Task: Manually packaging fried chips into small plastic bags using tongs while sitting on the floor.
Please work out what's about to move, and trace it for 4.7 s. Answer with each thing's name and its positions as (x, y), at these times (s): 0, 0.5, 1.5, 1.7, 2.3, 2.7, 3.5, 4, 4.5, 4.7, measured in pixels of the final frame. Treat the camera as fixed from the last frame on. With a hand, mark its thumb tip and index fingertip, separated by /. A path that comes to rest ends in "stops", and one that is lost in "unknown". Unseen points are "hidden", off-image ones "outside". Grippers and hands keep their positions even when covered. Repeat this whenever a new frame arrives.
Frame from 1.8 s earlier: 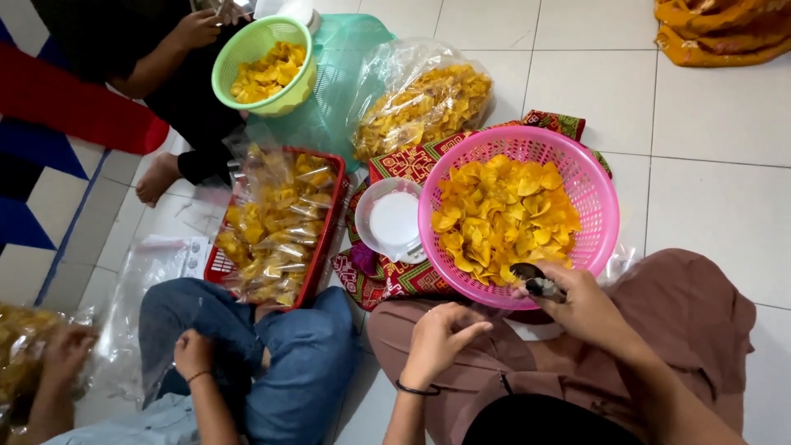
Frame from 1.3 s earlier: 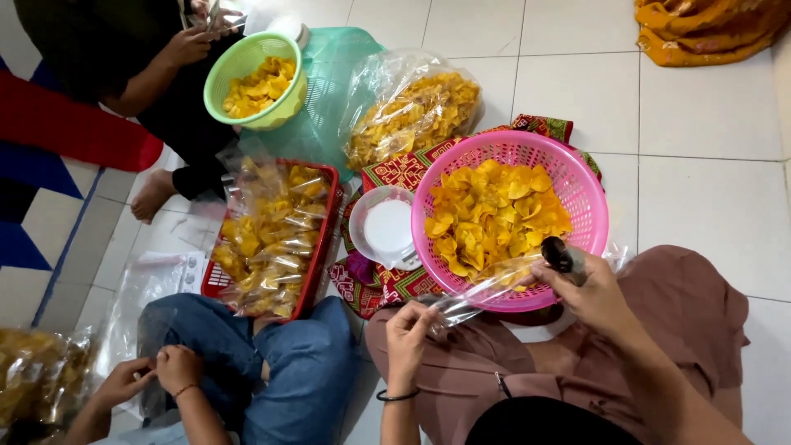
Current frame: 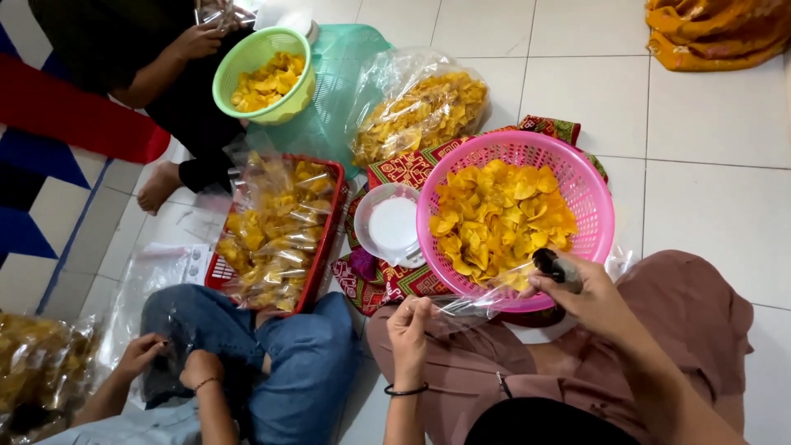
metal tongs: (556, 269) (576, 259) (504, 318) (503, 320) (499, 328) (543, 266) (486, 314) (485, 312) (488, 289) (492, 286)
small clear plastic bag: (480, 299) (491, 283) (462, 323) (458, 325) (476, 321) (444, 314) (449, 316) (458, 319) (450, 320) (452, 321)
left hand: (426, 303)/(435, 311) (439, 308)/(448, 316) (489, 327)/(485, 290) (496, 326)/(488, 291) (477, 329)/(463, 291) (446, 320)/(432, 302) (472, 328)/(447, 305) (480, 317)/(458, 316) (442, 311)/(440, 303) (455, 314)/(447, 306)
right hand: (536, 284)/(530, 280) (547, 274)/(546, 276) (507, 336)/(489, 312) (510, 335)/(488, 309) (516, 345)/(476, 301) (524, 285)/(523, 251) (494, 348)/(488, 290) (496, 338)/(498, 294) (507, 295)/(493, 268) (505, 291)/(493, 267)

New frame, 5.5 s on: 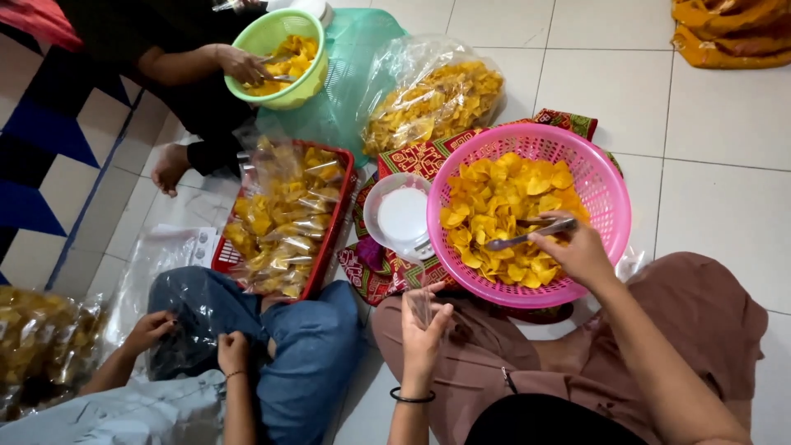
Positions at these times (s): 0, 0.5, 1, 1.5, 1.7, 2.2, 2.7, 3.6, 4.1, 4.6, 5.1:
metal tongs: (534, 231) (556, 221) (512, 249) (528, 274) (525, 262) (525, 263) (579, 219) (603, 200) (585, 248) (561, 268) (552, 264)
small clear plastic bag: (420, 309) (416, 310) (409, 306) (401, 306) (404, 302) (404, 299) (399, 307) (448, 302) (451, 287) (482, 278) (490, 292)
round yellow fried chip: hidden hidden hidden hidden hidden hidden hidden hidden (495, 254) (480, 285) (483, 307)
left hand: (447, 309)/(430, 296) (440, 310)/(425, 300) (435, 312)/(419, 299) (429, 312)/(414, 299) (433, 311)/(415, 296) (436, 305)/(415, 296) (427, 307)/(404, 296) (472, 307)/(438, 289) (477, 289)/(445, 270) (495, 302)/(462, 273) (497, 313)/(464, 278)
right hand: (535, 237)/(538, 216) (551, 225)/(552, 210) (506, 262)/(503, 237) (522, 283)/(513, 248) (513, 277)/(512, 248) (514, 274)/(515, 236) (556, 233)/(581, 199) (581, 198)/(594, 184) (568, 266)/(567, 236) (547, 289)/(542, 261) (544, 287)/(536, 256)

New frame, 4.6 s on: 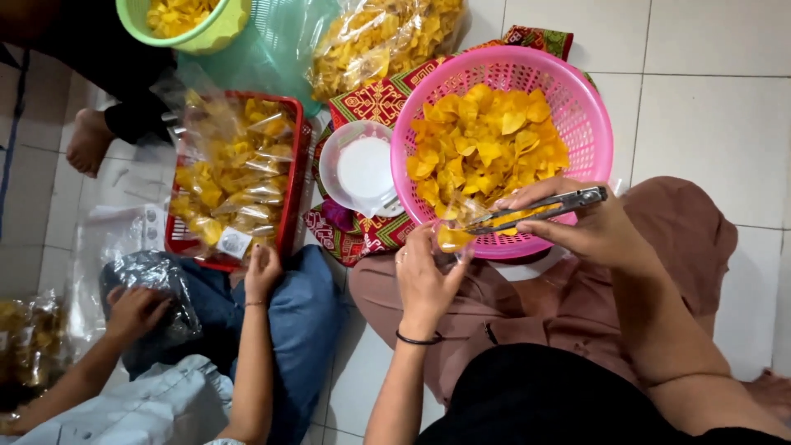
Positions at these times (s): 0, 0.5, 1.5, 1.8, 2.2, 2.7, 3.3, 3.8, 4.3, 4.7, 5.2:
metal tongs: (538, 210) (528, 208) (542, 204) (536, 223) (542, 226) (525, 236) (538, 227) (548, 217) (507, 228) (555, 212) (580, 164)
small clear plastic bag: (456, 227) (465, 241) (458, 248) (446, 245) (453, 244) (461, 237) (466, 233) (467, 229) (468, 235) (460, 225) (392, 248)
round yellow fried chip: (454, 239) (459, 260) (455, 261) (444, 259) (450, 257) (455, 247) (457, 252) (455, 250) (459, 254) (447, 248) (394, 254)
left hand: (471, 251)/(434, 225) (475, 262)/(437, 231) (480, 258)/(432, 235) (476, 253)/(428, 227) (475, 256)/(420, 230) (467, 259)/(437, 225) (468, 257)/(438, 223) (464, 250)/(437, 220) (475, 252)/(456, 225) (462, 246)/(435, 219) (428, 261)/(388, 222)
right hand: (524, 234)/(518, 205) (521, 233)/(511, 201) (527, 223)/(528, 195) (523, 247)/(522, 220) (525, 253)/(528, 219) (502, 267)/(501, 240) (519, 261)/(516, 220) (533, 249)/(528, 214) (493, 250)/(487, 226) (537, 242)/(540, 200) (569, 203)/(586, 139)

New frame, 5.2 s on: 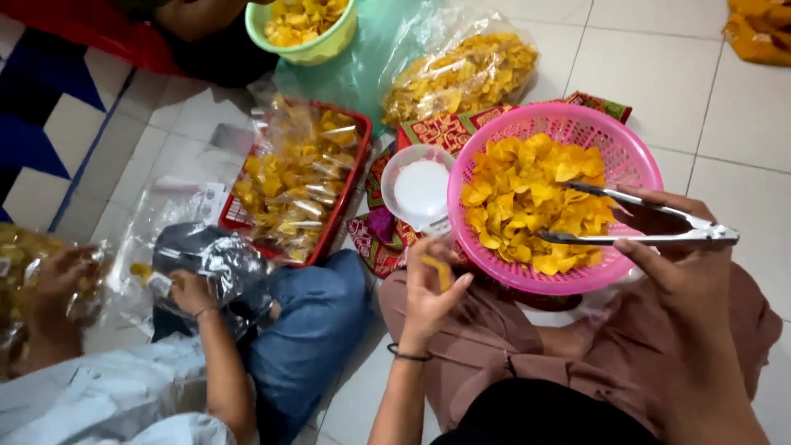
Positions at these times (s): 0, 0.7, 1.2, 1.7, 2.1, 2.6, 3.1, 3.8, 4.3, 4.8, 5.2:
metal tongs: (637, 221) (563, 275) (592, 265) (600, 256) (552, 270) (633, 247) (539, 273) (552, 262) (581, 257) (559, 265) (551, 266)
small clear plastic bag: (438, 265) (497, 274) (502, 274) (507, 276) (512, 277) (545, 229) (467, 257) (456, 262) (431, 250) (448, 251) (467, 259)
round yellow fried chip: (439, 271) (486, 285) (490, 282) (496, 285) (501, 284) (528, 236) (476, 258) (485, 263) (464, 250) (466, 252) (482, 262)
left hand: (469, 284)/(440, 239) (496, 289)/(484, 253) (502, 282)/(488, 248) (507, 284)/(495, 250) (516, 298)/(505, 257) (502, 283)/(468, 256) (447, 241)/(450, 229) (474, 242)/(466, 228) (449, 233)/(444, 213) (445, 236)/(442, 218) (467, 243)/(468, 225)
right hand: (620, 255)/(646, 199) (551, 302)/(550, 258) (573, 287)/(579, 257) (580, 276)/(590, 244) (529, 291)/(532, 268) (601, 258)/(621, 232) (538, 299)/(548, 256) (556, 276)/(559, 248) (589, 267)/(590, 243) (558, 280)/(563, 250) (553, 275)/(555, 250)

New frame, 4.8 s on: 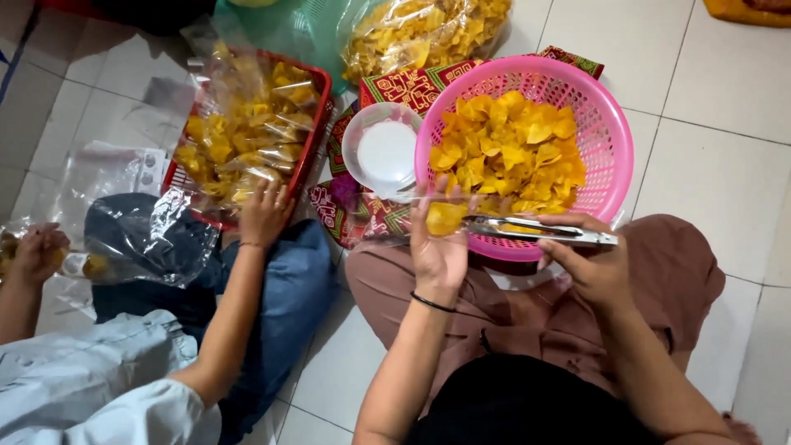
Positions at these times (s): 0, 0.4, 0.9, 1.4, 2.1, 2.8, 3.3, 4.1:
metal tongs: (540, 230) (532, 231) (546, 224) (530, 227) (540, 228) (591, 217) (601, 210) (578, 250)
small clear plastic bag: (426, 216) (446, 224) (441, 216) (467, 218) (508, 211) (509, 199) (493, 168) (503, 230)
round yellow fried chip: (445, 218) (462, 228) (454, 217) (445, 218) (486, 204) (498, 196) (483, 169) hidden
left hand: (424, 200)/(421, 181) (447, 208)/(447, 188) (434, 203)/(437, 179) (471, 210)/(470, 187) (463, 213)/(501, 201) (466, 207)/(508, 202) (462, 231)/(488, 222) (504, 243)/(470, 197)
right hand: (538, 245)/(545, 214) (534, 240)/(537, 214) (546, 240)/(553, 209) (526, 231)/(533, 210) (531, 247)/(549, 215) (580, 242)/(589, 211) (586, 223)/(599, 197) (579, 281)/(575, 243)

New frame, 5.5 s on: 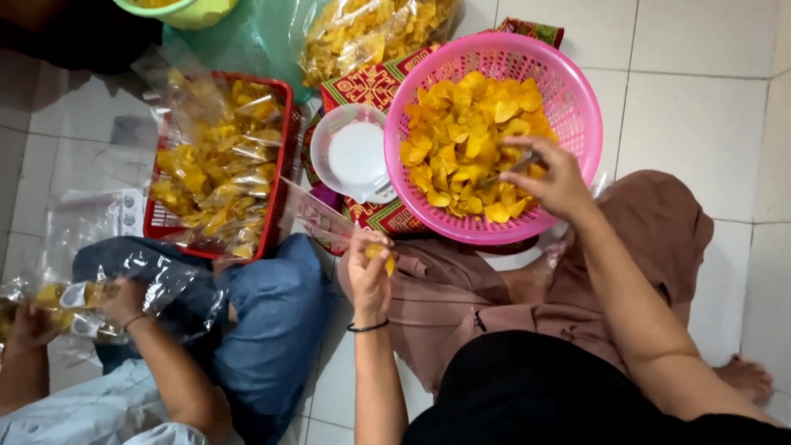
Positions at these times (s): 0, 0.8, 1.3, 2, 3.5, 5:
metal tongs: (524, 164) (523, 107) (557, 119) (548, 114) (542, 187) (609, 140)
small clear plastic bag: (336, 225) (365, 226) (372, 228) (400, 240) (450, 209) (405, 218)
round yellow fried chip: (381, 257) (385, 258) (386, 260) (396, 266) (425, 248) (384, 240)
yellow fried chip: hidden hidden hidden (487, 117) (435, 225) (398, 227)
left hand: (389, 246)/(375, 237) (407, 259)/(360, 222) (407, 256)/(359, 226) (421, 262)/(370, 229) (446, 251)/(389, 214) (375, 247)/(386, 222)
right hand: (503, 176)/(510, 139) (515, 113)/(523, 82) (546, 131)/(553, 104) (532, 121)/(542, 101) (535, 205)/(537, 170) (604, 167)/(625, 113)

